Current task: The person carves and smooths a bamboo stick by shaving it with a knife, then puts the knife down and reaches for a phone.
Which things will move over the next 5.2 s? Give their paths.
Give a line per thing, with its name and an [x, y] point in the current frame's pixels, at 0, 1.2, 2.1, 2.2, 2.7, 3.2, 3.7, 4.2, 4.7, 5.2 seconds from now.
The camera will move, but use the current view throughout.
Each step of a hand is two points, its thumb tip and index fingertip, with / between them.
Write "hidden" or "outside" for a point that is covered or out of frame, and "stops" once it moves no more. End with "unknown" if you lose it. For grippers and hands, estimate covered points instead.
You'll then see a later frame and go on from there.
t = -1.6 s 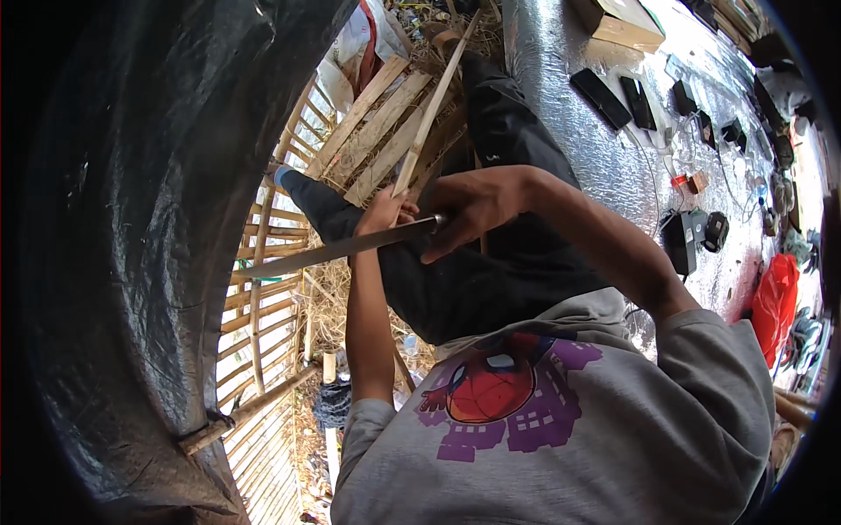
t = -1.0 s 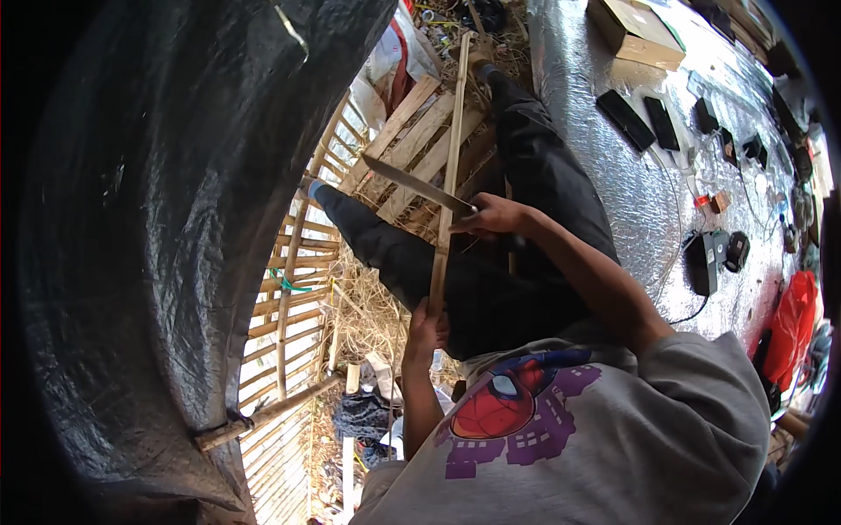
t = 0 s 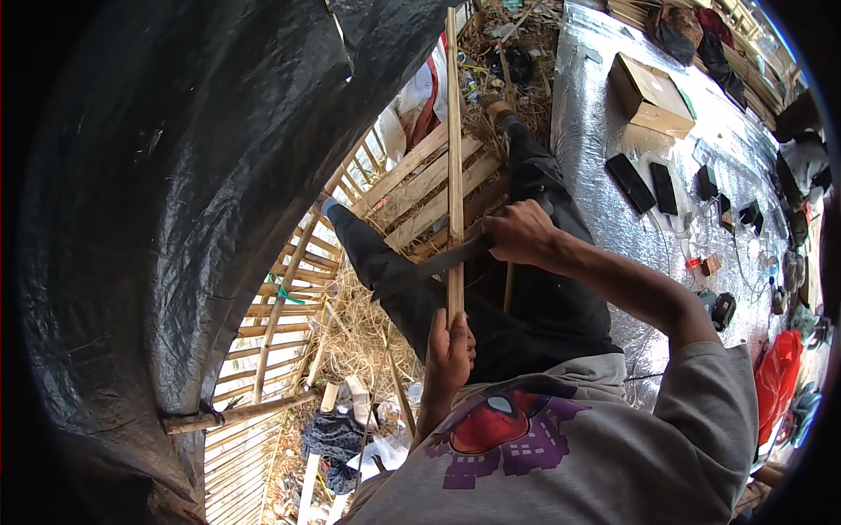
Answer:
long bamboo stick: [456, 184] [467, 185] [486, 193] [498, 197] [504, 206] [523, 237] [519, 225] [492, 219] [485, 217] [474, 217]
large knife: [453, 257] [466, 215] [474, 225] [484, 204] [507, 257] [515, 276] [500, 281] [489, 268] [490, 252] [491, 225]
left hand: [463, 315]/[466, 322] [480, 318]/[481, 327] [489, 337]/[488, 341] [495, 342]/[493, 346] [500, 341]/[499, 351] [507, 346]/[508, 333] [518, 336]/[512, 334] [505, 346]/[491, 340] [506, 347]/[491, 342] [501, 368]/[483, 353]
right hand: [495, 249]/[496, 235] [505, 231]/[512, 224] [512, 227]/[520, 221] [518, 215]/[526, 211] [542, 265]/[552, 263] [549, 280]/[559, 277] [535, 283]/[545, 281] [527, 258]/[532, 253] [530, 245]/[538, 244] [531, 222]/[533, 215]

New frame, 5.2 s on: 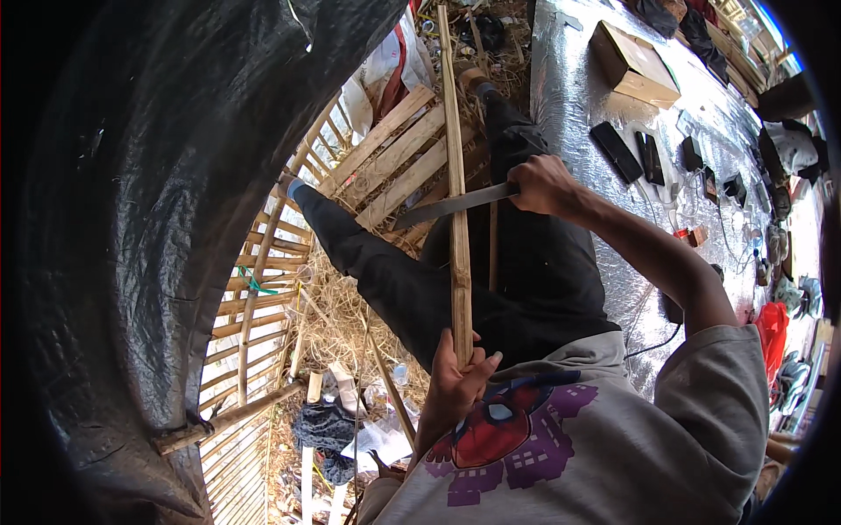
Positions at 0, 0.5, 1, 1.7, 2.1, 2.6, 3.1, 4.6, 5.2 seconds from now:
long bamboo stick: [457, 190] [459, 193] [452, 198] [465, 184] [463, 199] [423, 186] [433, 190] [476, 225] [437, 224]
large knife: [473, 198] [499, 116] [442, 261] [505, 75] [472, 134] [422, 276] [426, 273] [510, 123] [421, 283]
left hand: [498, 357]/[475, 340] [490, 359]/[472, 346] [483, 342]/[465, 331] [487, 354]/[473, 340] [456, 336]/[454, 336] [430, 310]/[431, 316] [450, 304]/[434, 300] [467, 302]/[455, 282] [450, 308]/[434, 292]
right hand: [517, 193]/[519, 186] [529, 146]/[535, 147] [487, 249]/[487, 240] [508, 117]/[509, 132] [452, 181]/[459, 192] [464, 286]/[474, 272] [483, 249]/[474, 230] [481, 171]/[493, 194] [468, 288]/[473, 280]

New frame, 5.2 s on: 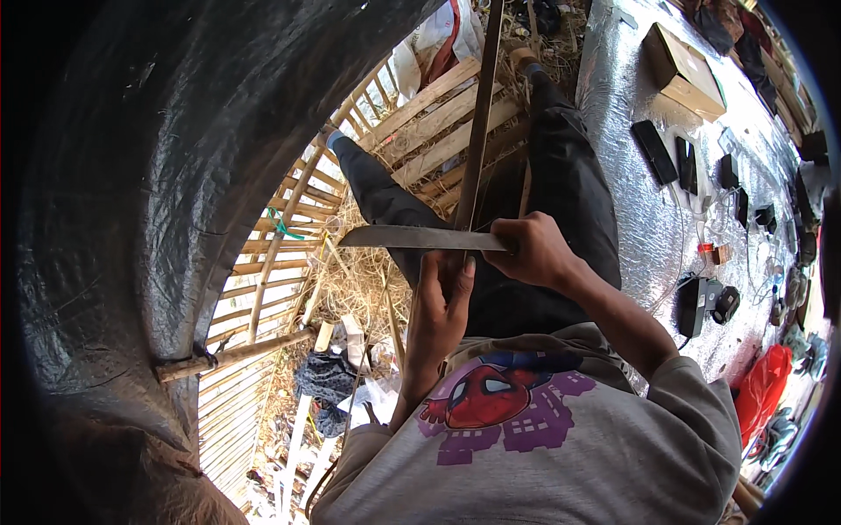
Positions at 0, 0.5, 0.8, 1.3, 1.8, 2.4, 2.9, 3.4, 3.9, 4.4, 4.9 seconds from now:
long bamboo stick: [470, 184] [462, 178] [451, 171] [444, 160] [474, 168] [473, 179] [462, 177] [479, 172] [504, 174] [485, 166] [492, 174]
large knife: [447, 239] [445, 244] [444, 234] [468, 182] [456, 235] [457, 245] [456, 237] [471, 203] [532, 118] [456, 241] [459, 274]
left hand: [470, 266]/[458, 249] [464, 265]/[446, 246] [455, 260]/[440, 250] [455, 262]/[442, 265] [474, 267]/[456, 246] [477, 274]/[464, 259] [461, 280]/[451, 255] [471, 279]/[454, 247] [484, 284]/[466, 252] [475, 269]/[464, 260] [477, 277]/[468, 268]
right hand: [491, 251]/[497, 244] [503, 230]/[499, 217] [498, 215]/[497, 201] [512, 187]/[523, 186] [510, 214]/[512, 206] [512, 243]/[518, 237] [512, 221]/[512, 208] [522, 204]/[526, 197] [510, 165]/[499, 166] [490, 250]/[483, 229] [510, 251]/[507, 233]

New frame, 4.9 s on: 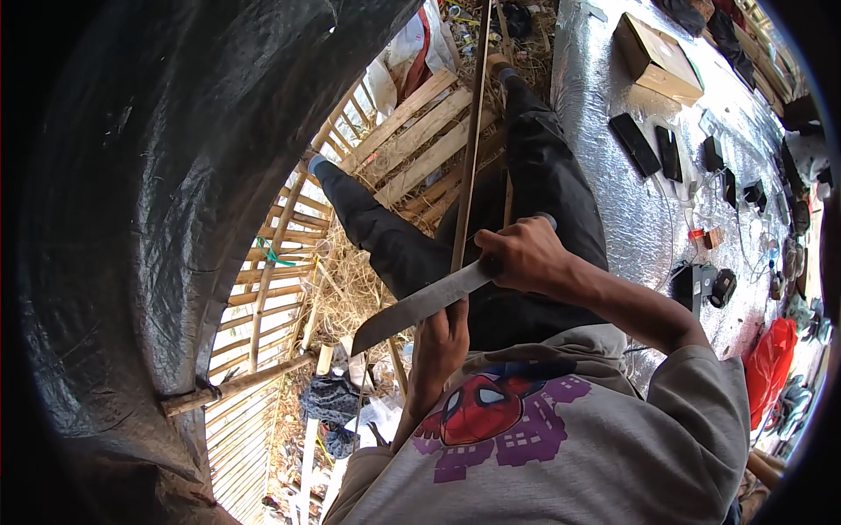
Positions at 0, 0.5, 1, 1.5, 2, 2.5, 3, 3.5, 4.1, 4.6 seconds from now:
long bamboo stick: [467, 190] [457, 188] [476, 186] [482, 184] [484, 191] [476, 196] [475, 194] [458, 196] [451, 200] [468, 215]
large knife: [444, 293] [500, 107] [542, 54] [505, 33] [501, 69] [495, 122] [488, 123] [467, 157] [450, 168] [460, 167]
left hand: [461, 295]/[452, 286] [459, 301]/[459, 302] [452, 305]/[463, 295] [455, 305]/[454, 287] [462, 298]/[453, 280] [467, 303]/[461, 285] [467, 291]/[458, 276] [458, 282]/[449, 267] [445, 272]/[453, 266] [461, 277]/[470, 283]
right hand: [493, 265]/[488, 248] [535, 144]/[541, 138] [540, 72]/[542, 85] [530, 54]/[529, 65] [515, 103]/[520, 122] [515, 145]/[523, 172] [506, 153]/[510, 176] [500, 166]/[502, 189] [484, 186]/[490, 202] [486, 188]/[483, 214]

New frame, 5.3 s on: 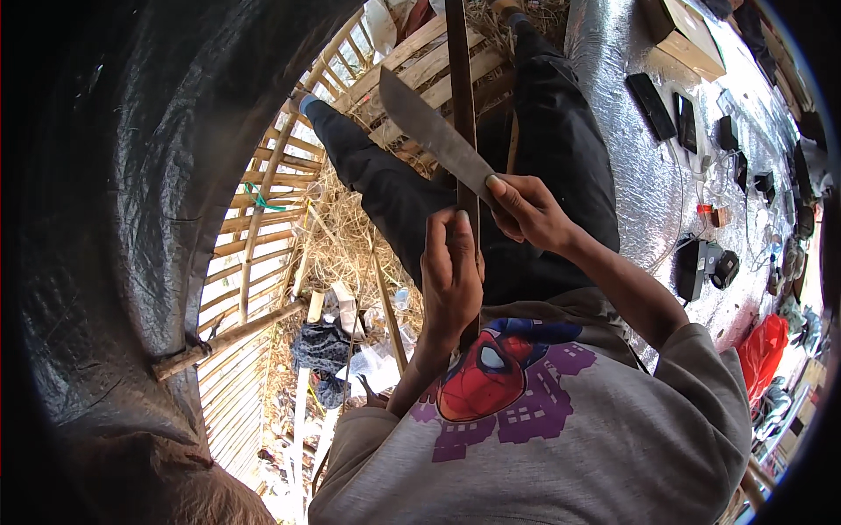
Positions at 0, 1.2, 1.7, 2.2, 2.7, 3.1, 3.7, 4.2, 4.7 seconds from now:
long bamboo stick: [467, 151] [467, 149] [470, 160] [473, 163] [470, 158] [483, 179] [471, 152] [480, 160] [468, 160]
large knife: [457, 155] [439, 152] [444, 179] [444, 167] [454, 170] [493, 133] [453, 183] [448, 215] [455, 193]
left hand: [464, 220]/[470, 220] [446, 219]/[474, 218] [449, 225]/[477, 229] [456, 223]/[481, 226] [451, 224]/[481, 222] [462, 238]/[492, 223] [478, 257]/[481, 259] [488, 245]/[489, 259] [479, 251]/[473, 257]
right hand: [496, 179]/[495, 214] [485, 168]/[495, 195] [484, 204]/[483, 224] [488, 200]/[489, 233] [500, 204]/[483, 230] [482, 200]/[471, 192] [514, 201]/[509, 174] [505, 199]/[508, 191] [507, 175]/[501, 164]

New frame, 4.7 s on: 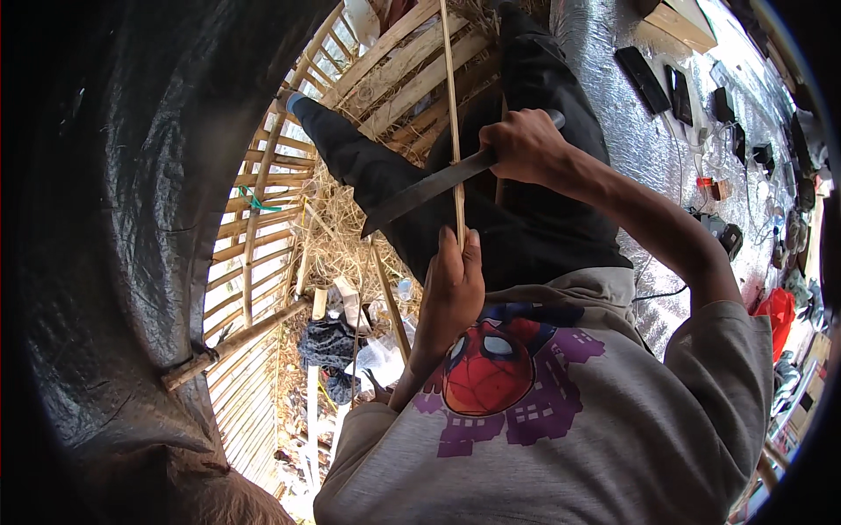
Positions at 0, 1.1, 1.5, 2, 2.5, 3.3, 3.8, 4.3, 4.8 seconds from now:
long bamboo stick: [456, 144] [450, 137] [447, 148] [478, 153] [464, 147] [369, 189] [395, 189] [397, 144] [387, 127]
large knife: [447, 179] [437, 197] [460, 134] [473, 98] [508, 25] [549, 70] [563, 236] [615, 133] [615, 133]
left hand: [474, 236]/[469, 243] [465, 247]/[452, 246] [472, 245]/[470, 249] [487, 268]/[479, 266] [459, 252]/[463, 260] [388, 244]/[394, 253] [406, 237]/[412, 245] [407, 225]/[411, 231] [399, 203]/[405, 209]
right hand: [498, 156]/[492, 146] [495, 168]/[492, 159] [510, 139]/[523, 138] [518, 107]/[523, 105] [530, 64]/[537, 62] [580, 107]/[572, 94] [607, 216]/[591, 203] [629, 140]/[651, 123] [604, 69]/[634, 57]

